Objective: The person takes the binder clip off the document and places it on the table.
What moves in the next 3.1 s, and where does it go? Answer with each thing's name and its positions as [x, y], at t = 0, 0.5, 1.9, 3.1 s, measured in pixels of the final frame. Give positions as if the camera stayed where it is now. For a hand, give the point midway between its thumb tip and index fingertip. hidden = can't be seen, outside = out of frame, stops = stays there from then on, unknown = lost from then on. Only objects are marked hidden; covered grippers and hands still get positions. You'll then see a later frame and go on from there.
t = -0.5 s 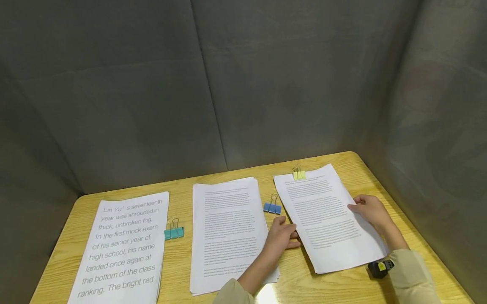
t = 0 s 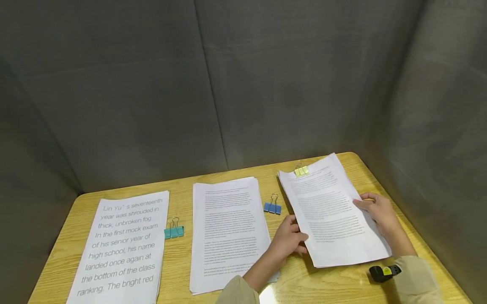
small-print paper stack: [331, 212] [315, 201] [243, 211] [242, 214]
yellow binder clip: [301, 171] [288, 153] [223, 160] [231, 160]
left hand: [303, 223] [291, 214] [220, 212] [217, 214]
right hand: [349, 198] [338, 186] [283, 172] [227, 149]

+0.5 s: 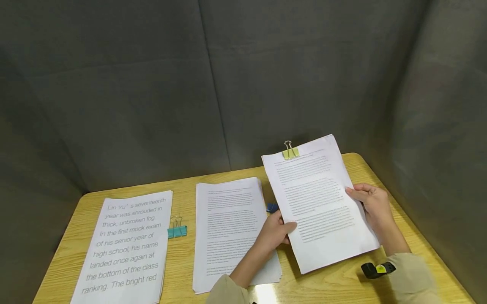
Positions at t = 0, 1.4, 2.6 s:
small-print paper stack: [317, 202] [246, 211] [244, 214]
yellow binder clip: [291, 153] [226, 160] [234, 161]
left hand: [294, 215] [223, 211] [219, 214]
right hand: [341, 187] [286, 172] [230, 149]

